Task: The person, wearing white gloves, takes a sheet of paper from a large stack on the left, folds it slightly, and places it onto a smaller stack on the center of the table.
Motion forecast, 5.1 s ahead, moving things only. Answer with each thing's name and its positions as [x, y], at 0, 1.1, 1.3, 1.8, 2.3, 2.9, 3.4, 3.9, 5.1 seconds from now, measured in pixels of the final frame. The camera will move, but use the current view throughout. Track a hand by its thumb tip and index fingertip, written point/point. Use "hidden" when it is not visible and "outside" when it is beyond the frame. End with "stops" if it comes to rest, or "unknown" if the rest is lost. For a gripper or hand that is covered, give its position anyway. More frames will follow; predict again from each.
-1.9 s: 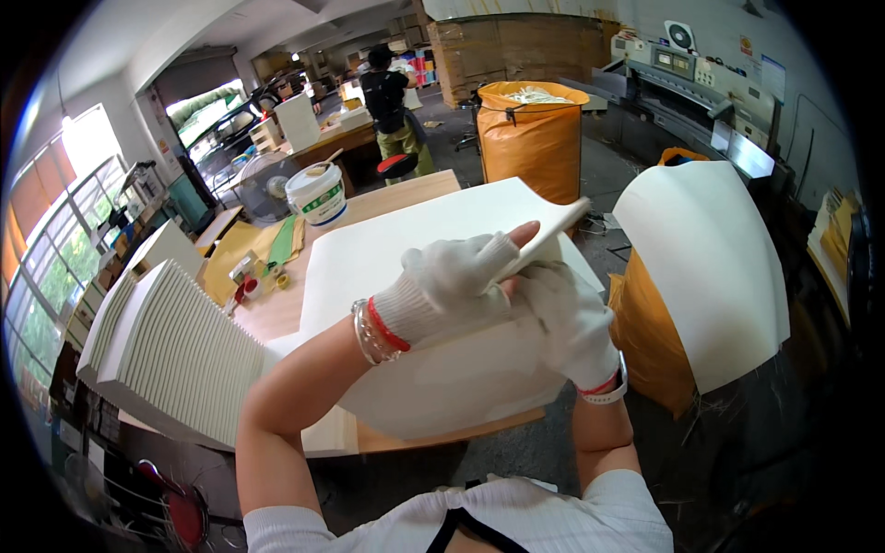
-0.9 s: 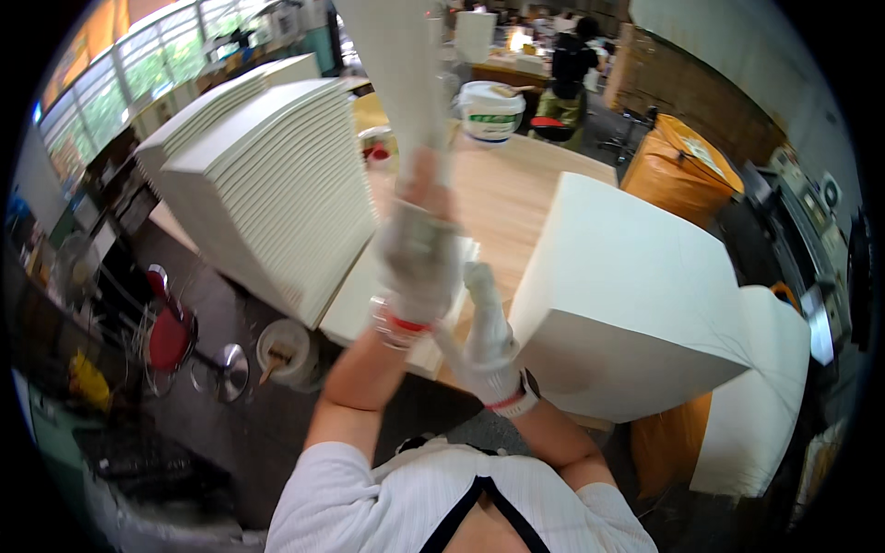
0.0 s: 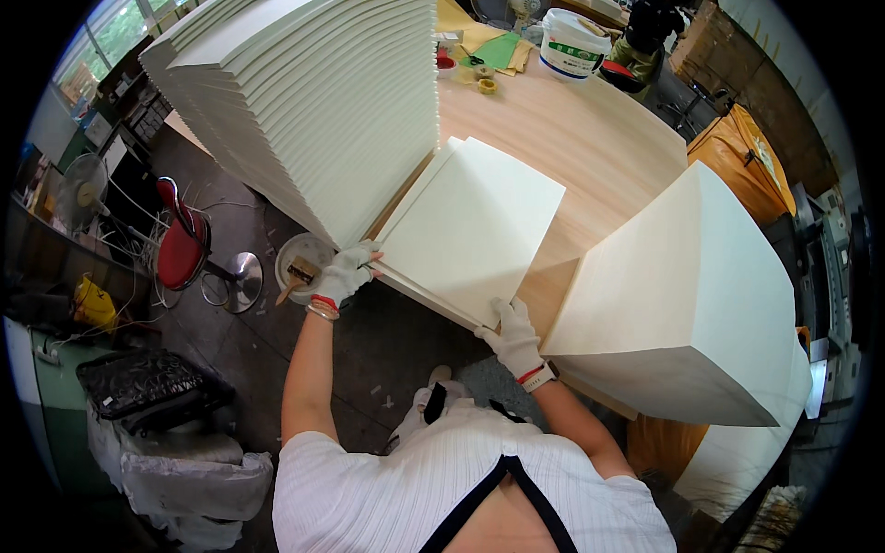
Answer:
bundle of white paper sheets: [470, 228] [514, 320] stops
left hand: [370, 268]/[378, 255] [356, 262]/[363, 243] [399, 222]/[402, 197] [756, 373]/[773, 370] [758, 377]/[764, 371] [756, 387]/[775, 378] [758, 382]/[784, 373] [763, 382]/[779, 383] [752, 383]/[770, 381]
right hand: [479, 331]/[496, 301] [509, 363]/[516, 338] [686, 412]/[683, 401] [773, 396]/[782, 390] [796, 376]/[802, 369] [803, 385]/[805, 379] [800, 379]/[793, 383] [792, 376]/[805, 373] [799, 379]/[796, 381]

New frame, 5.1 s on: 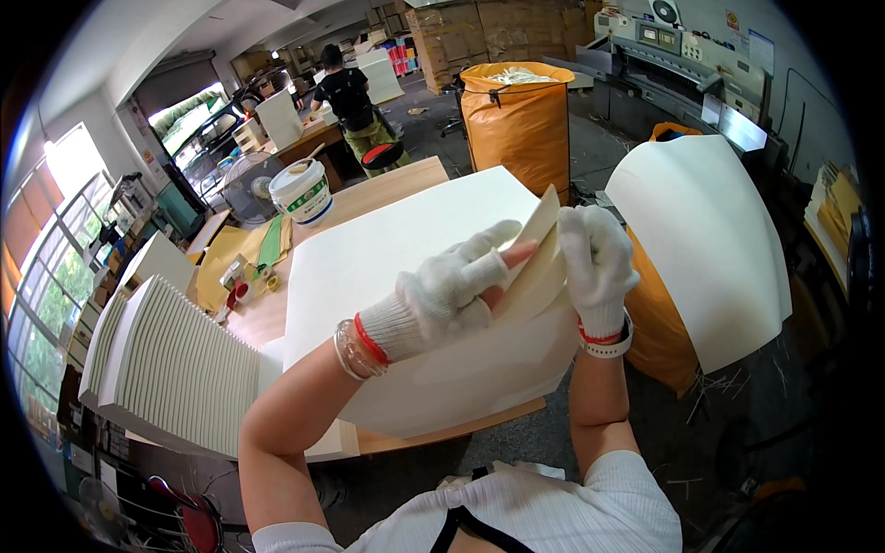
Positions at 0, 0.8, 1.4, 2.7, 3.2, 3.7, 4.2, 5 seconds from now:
bundle of white paper sheets: [411, 259] [412, 259] [412, 257] [435, 212] [158, 295] [280, 334] [307, 393] [302, 396]
left hand: [495, 312]/[514, 283] [498, 302]/[514, 277] [500, 308]/[515, 271] [416, 249]/[433, 210] [123, 310]/[105, 296] [299, 376]/[284, 355] [284, 457]/[281, 443] [278, 463]/[271, 449]
right hand: [565, 220]/[567, 225] [567, 223]/[567, 211] [566, 227]/[565, 214] [435, 355]/[420, 331] [297, 426]/[278, 402] [329, 409]/[329, 394] [349, 451]/[350, 425] [352, 455]/[349, 434]

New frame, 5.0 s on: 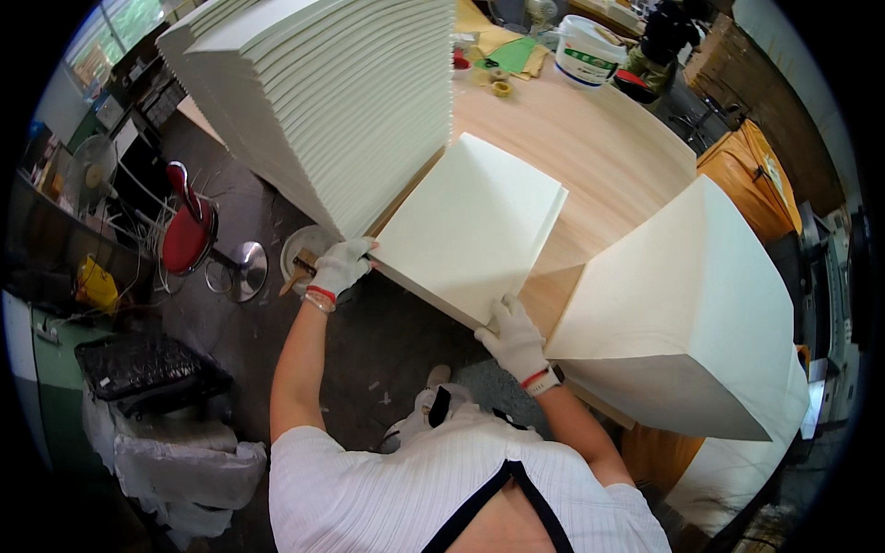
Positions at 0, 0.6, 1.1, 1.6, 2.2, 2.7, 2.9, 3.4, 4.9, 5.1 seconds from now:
bundle of white paper sheets: [470, 225] [476, 297] stops
left hand: [365, 259]/[371, 240] [720, 375]/[753, 368] [754, 380]/[759, 382] [746, 403]/[764, 381] [752, 400]/[769, 387] [752, 398]/[766, 392] [749, 397]/[768, 391] [750, 394]/[773, 392] [753, 387]/[770, 392] [749, 387]/[763, 392]
right hand: [481, 333]/[495, 309] [768, 427]/[771, 422] [795, 390]/[795, 390] [793, 393]/[798, 386] [794, 396]/[799, 388] [795, 396]/[798, 389] [791, 393]/[798, 389] [795, 393]/[791, 392] [796, 395]/[785, 402] [796, 392]/[784, 401]

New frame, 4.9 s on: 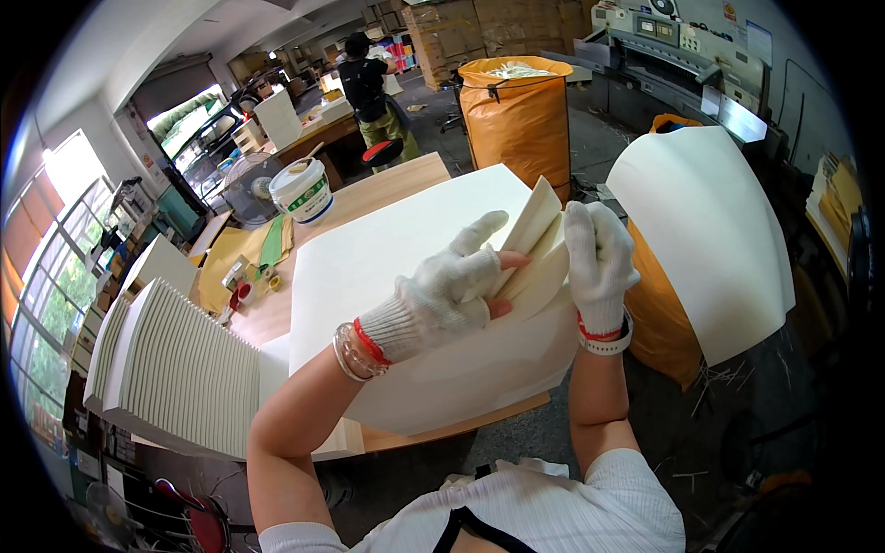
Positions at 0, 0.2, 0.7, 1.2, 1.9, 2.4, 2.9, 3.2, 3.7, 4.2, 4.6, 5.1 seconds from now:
bundle of white paper sheets: [415, 254] [413, 255] [416, 255] [418, 254] [359, 209] [136, 346] [275, 381] [295, 400] [295, 400] [293, 402] [299, 399] [337, 437]
left hand: [482, 299]/[514, 271] [482, 303]/[512, 279] [482, 304]/[507, 286] [493, 308]/[509, 273] [352, 203]/[361, 166] [152, 337]/[130, 326] [310, 381]/[292, 361] [284, 452]/[282, 442] [288, 460]/[287, 450] [283, 461]/[283, 449] [285, 450]/[284, 448] [277, 454]/[268, 453]
right hand: [565, 212]/[572, 234] [563, 211]/[572, 234] [566, 211]/[572, 231] [573, 213]/[575, 224] [376, 396]/[359, 370] [287, 427]/[270, 388] [339, 408]/[338, 398] [353, 433]/[356, 407] [363, 449]/[353, 420] [362, 449]/[353, 418] [359, 435]/[378, 416] [378, 450]/[377, 444]

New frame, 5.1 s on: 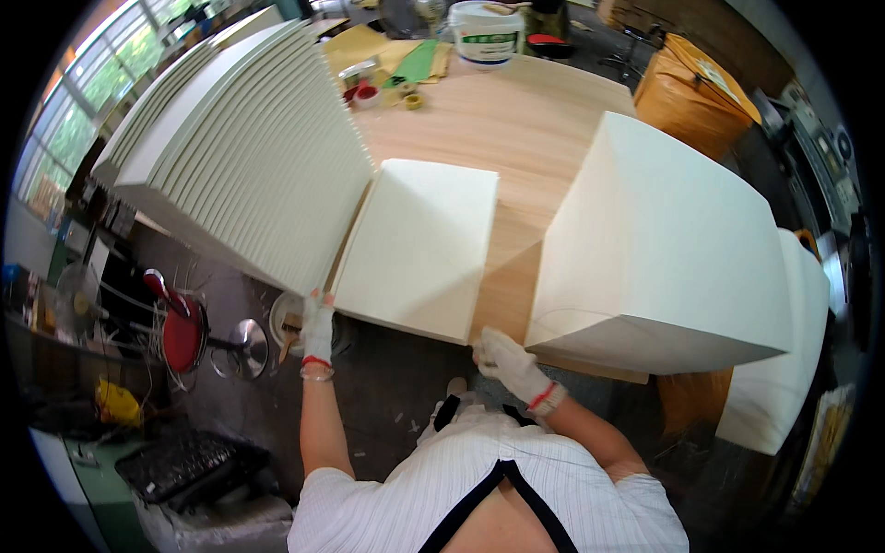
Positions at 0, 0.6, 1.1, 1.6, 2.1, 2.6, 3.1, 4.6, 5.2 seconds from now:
bundle of white paper sheets: [691, 235] [691, 235] [698, 213] [705, 215] [699, 216] [701, 217] [705, 220] [716, 227] [716, 226]
left hand: [331, 294]/[316, 286] [729, 314]/[757, 302] [749, 312]/[749, 304] [750, 321]/[776, 293] [741, 308]/[771, 304] [739, 313]/[758, 311] [746, 318]/[767, 310] [748, 315]/[770, 308] [738, 320]/[765, 310]
right hand: [487, 352]/[482, 341] [774, 333]/[772, 332] [797, 297]/[802, 286] [802, 300]/[800, 299] [800, 298]/[796, 300] [800, 300]/[803, 296] [800, 298]/[798, 298] [803, 300]/[794, 309] [797, 297]/[793, 302]

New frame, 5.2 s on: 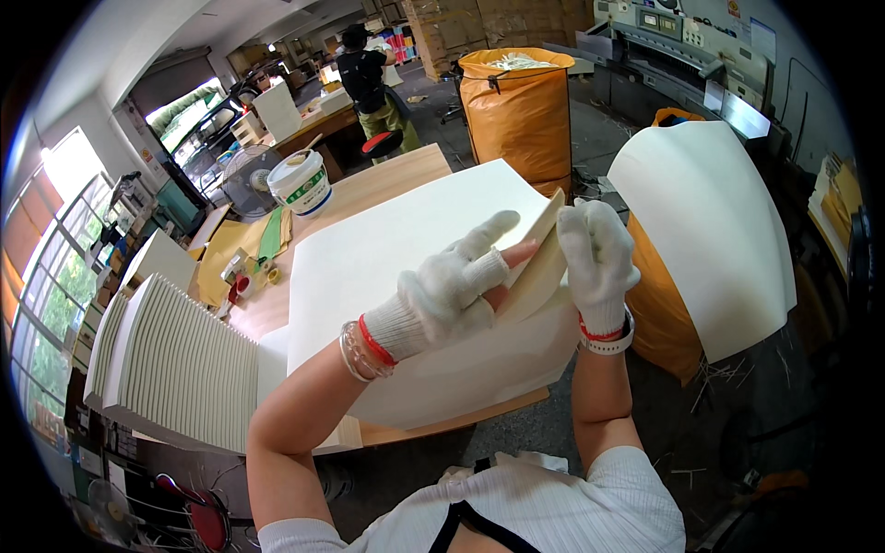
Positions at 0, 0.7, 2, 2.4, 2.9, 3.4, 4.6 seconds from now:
bundle of white paper sheets: [415, 250] [414, 267] [247, 336] [297, 387] [291, 396] [282, 398] [282, 398]
bundle of white paper sheets: hidden hidden [418, 263] [418, 263] [418, 263] [418, 263] [427, 247]
left hand: [497, 308]/[518, 273] [494, 303]/[515, 259] [273, 348]/[252, 332] [281, 442]/[275, 430] [278, 455]/[279, 443] [270, 453]/[264, 441] [490, 302]/[485, 293]
right hand: [564, 215]/[568, 224] [543, 273]/[546, 256] [333, 401]/[325, 396] [343, 422]/[352, 401] [352, 441]/[350, 426] [352, 452]/[348, 435] [554, 222]/[554, 217]

